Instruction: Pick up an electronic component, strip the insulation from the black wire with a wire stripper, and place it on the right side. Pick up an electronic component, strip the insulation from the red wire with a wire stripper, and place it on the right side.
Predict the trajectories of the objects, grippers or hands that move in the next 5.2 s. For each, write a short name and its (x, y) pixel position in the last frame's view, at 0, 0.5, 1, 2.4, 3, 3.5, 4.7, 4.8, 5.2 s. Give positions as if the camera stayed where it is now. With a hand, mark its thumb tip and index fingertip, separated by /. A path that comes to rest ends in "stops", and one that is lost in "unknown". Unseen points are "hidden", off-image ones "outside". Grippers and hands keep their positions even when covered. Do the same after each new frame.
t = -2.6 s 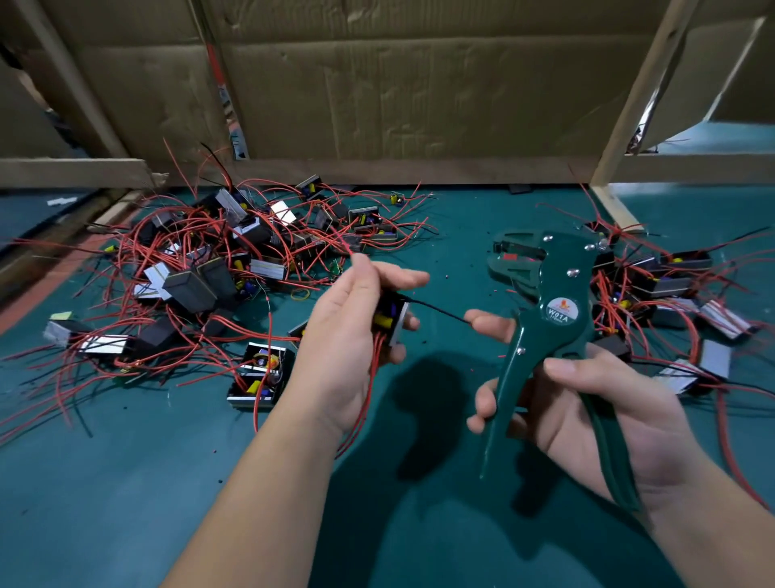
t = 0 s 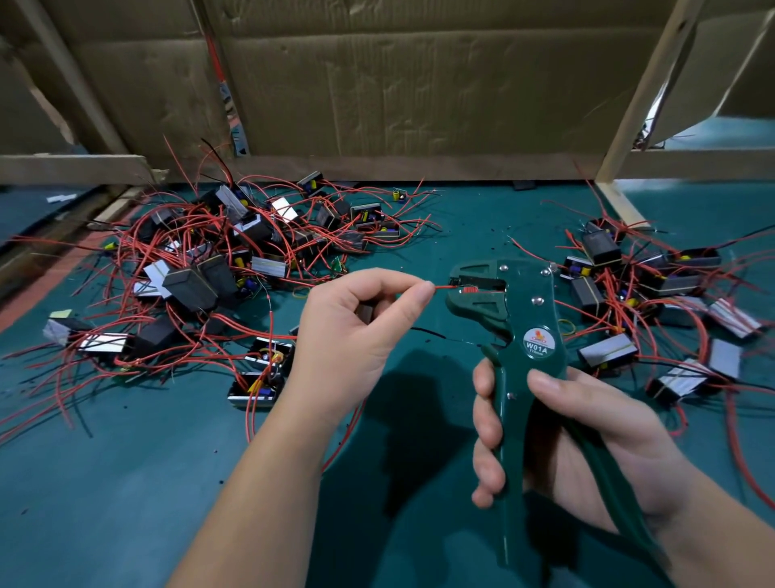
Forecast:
green wire stripper: (533, 358) (567, 324) (512, 358) (603, 307) (605, 308) (533, 352) (536, 342) (530, 349) (549, 346)
black component with wires: (305, 330) (305, 330) hidden hidden (394, 327) (425, 356) hidden hidden hidden
left hand: (430, 287)/(435, 298) (423, 311)/(413, 312) (421, 307)/(419, 296) (329, 346)/(322, 293) (419, 287)/(407, 345) (445, 338)/(430, 349) (417, 285)/(427, 297) (421, 291)/(426, 302) (432, 298)/(425, 320)
right hand: (523, 394)/(470, 395) (572, 341)/(505, 327) (522, 397)/(442, 385) (563, 341)/(545, 292) (574, 318)/(493, 287) (516, 423)/(465, 348) (568, 373)/(459, 356) (545, 372)/(450, 368) (536, 331)/(505, 387)

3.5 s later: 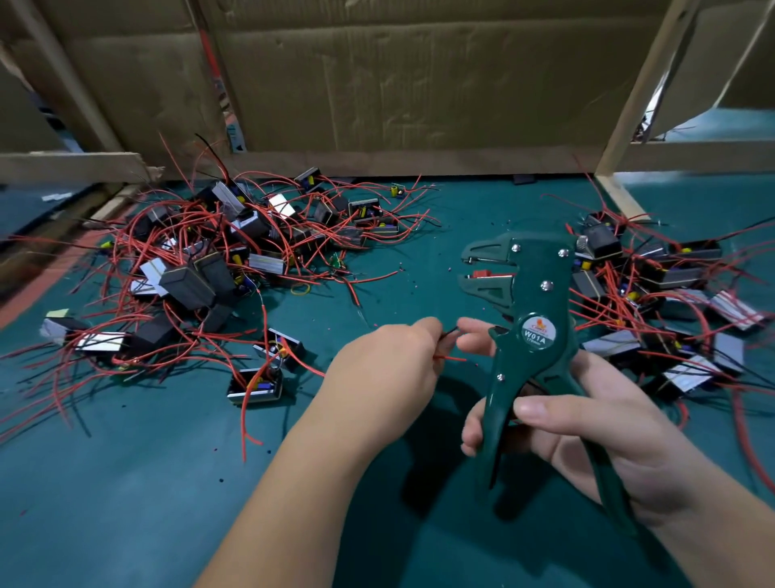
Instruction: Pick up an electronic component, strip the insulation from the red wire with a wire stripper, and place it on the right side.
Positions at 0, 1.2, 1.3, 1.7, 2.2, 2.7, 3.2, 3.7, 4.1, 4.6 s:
green wire stripper: (533, 346) (536, 336) (530, 342) (549, 339) (508, 354) (520, 366) (542, 339) (494, 369) (619, 297) (557, 330)
black component with wires: (424, 352) hidden hidden hidden hidden hidden hidden (420, 317) hidden hidden
black component with wires: (256, 386) (256, 386) (256, 386) (256, 386) (256, 386) (256, 386) (256, 386) (256, 386) (256, 386) (332, 364)
left hand: (445, 333)/(429, 344) (416, 279)/(426, 292) (419, 286)/(424, 297) (431, 293)/(424, 316) (382, 261)/(362, 321) (383, 258)/(364, 316) (374, 255)/(368, 309) (335, 235)/(408, 279) (365, 284)/(345, 272) (346, 295)/(347, 186)
right hand: (516, 418)/(464, 343) (568, 367)/(459, 351) (545, 366)/(449, 363) (536, 324)/(505, 381) (532, 385)/(455, 385) (521, 361)/(475, 417) (551, 354)/(485, 364) (486, 426)/(410, 374) (579, 326)/(546, 263) (533, 373)/(486, 310)

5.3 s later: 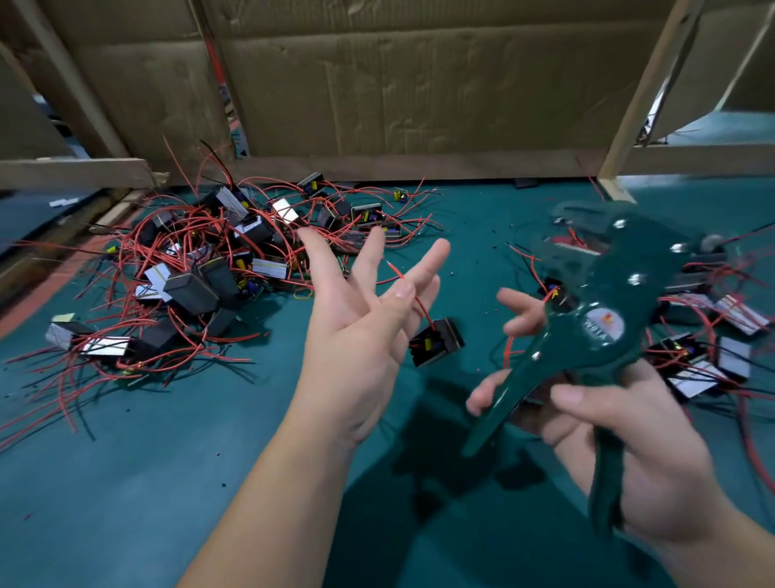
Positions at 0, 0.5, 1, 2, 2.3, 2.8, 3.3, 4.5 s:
green wire stripper: (596, 339) (540, 368) (583, 317) (548, 337) (569, 336) (597, 310) (578, 326) (540, 358)
black component with wires: (435, 342) (444, 365) (504, 336) (450, 365) hidden hidden hidden hidden
left hand: (410, 278)/(301, 196) (434, 289)/(345, 205) (432, 352)/(433, 257) (458, 291)/(486, 318) (457, 308)/(491, 347) (477, 315)/(471, 345) (459, 301)/(457, 326) (438, 294)/(436, 312)
right hand: (542, 414)/(514, 326) (496, 428)/(462, 365) (534, 369)/(501, 301) (535, 404)/(460, 325) (545, 372)/(472, 311) (562, 368)/(509, 279) (572, 378)/(486, 311) (534, 396)/(476, 401)

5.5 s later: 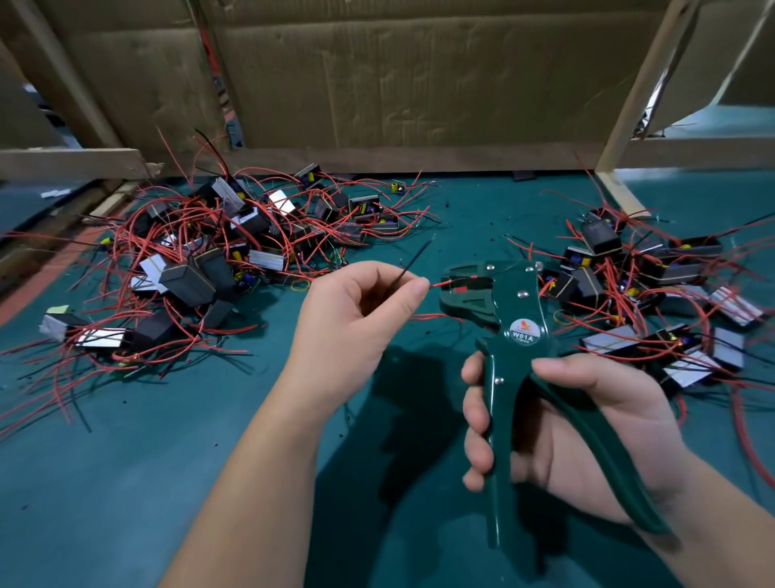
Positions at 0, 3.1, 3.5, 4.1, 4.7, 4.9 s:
green wire stripper: (518, 347) hidden (642, 272) (571, 298) (595, 283) (589, 292)
black component with wires: hidden (404, 333) (407, 333) (399, 319) (411, 348) (411, 363)
left hand: (424, 281)/(423, 294) (412, 312)/(396, 283) (405, 309)/(408, 297) (400, 309)/(396, 270) (421, 295)/(385, 266) (427, 305)/(430, 302)

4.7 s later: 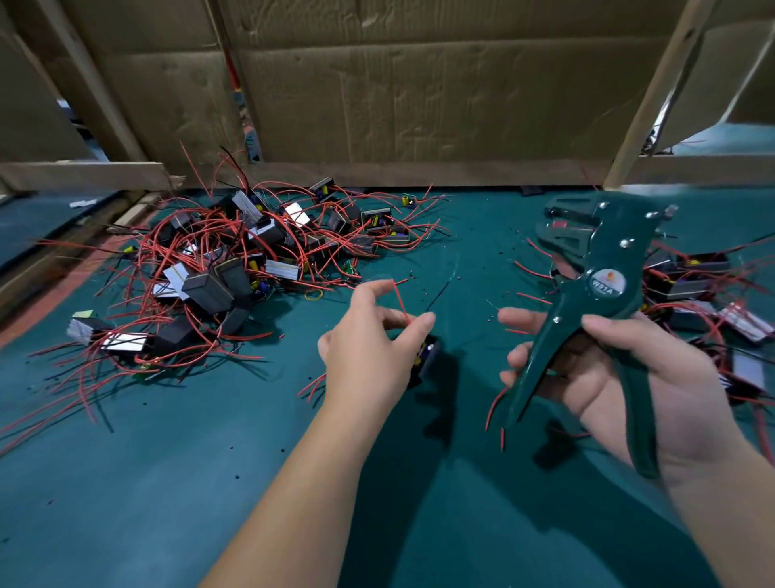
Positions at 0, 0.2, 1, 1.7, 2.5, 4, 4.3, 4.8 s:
green wire stripper: (602, 297) (596, 305) (537, 350) (580, 325) (576, 327) (534, 356) (547, 356) (521, 365)
black component with wires: (421, 358) (421, 372) (407, 318) (415, 324) (424, 329) hidden hidden (452, 332)
left hand: (432, 306)/(397, 277) (437, 316)/(440, 313) (444, 286)/(447, 304) (420, 279)/(436, 306) (468, 306)/(476, 324) (448, 298)/(453, 325) (440, 282)/(447, 256) (331, 258)/(416, 232)
right hand: (573, 328)/(552, 306) (569, 338)/(537, 321) (531, 355)/(484, 373) (588, 330)/(524, 331) (571, 364)/(478, 320) (546, 367)/(485, 388) (517, 346)/(512, 403) (515, 416)/(443, 375)

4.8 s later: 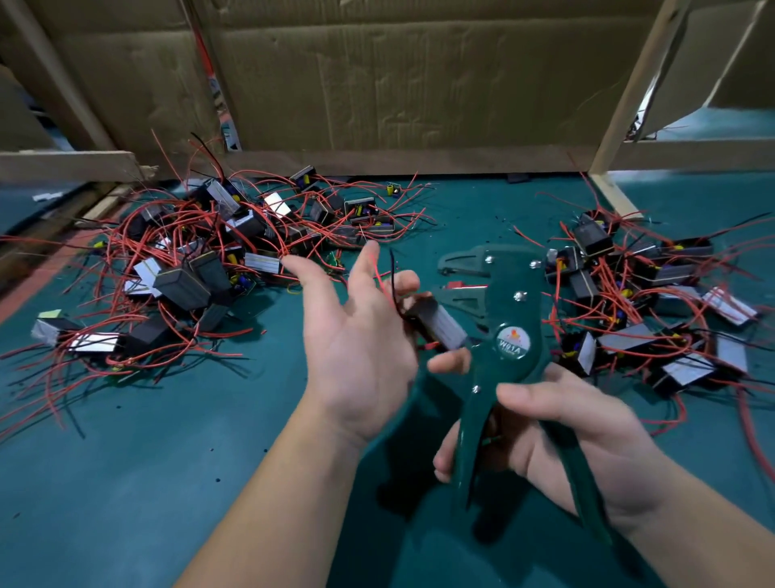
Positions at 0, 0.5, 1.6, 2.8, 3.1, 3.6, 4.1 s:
green wire stripper: (507, 356) (637, 280) (600, 309) (649, 286) (618, 297) (552, 331) (526, 333)
black component with wires: hidden hidden hidden (336, 274) (345, 268) (466, 340) (455, 349)
left hand: (307, 249)/(398, 221) (340, 259)/(295, 233) (316, 285)/(302, 262) (336, 285)/(330, 252) (350, 247)/(320, 256) (452, 297)/(418, 253) (459, 296)/(310, 207)
right hand: (502, 411)/(428, 369) (581, 306)/(577, 276) (594, 354)/(521, 340) (600, 319)/(574, 283) (623, 334)/(516, 269) (550, 375)/(448, 310) (549, 388)/(444, 347)

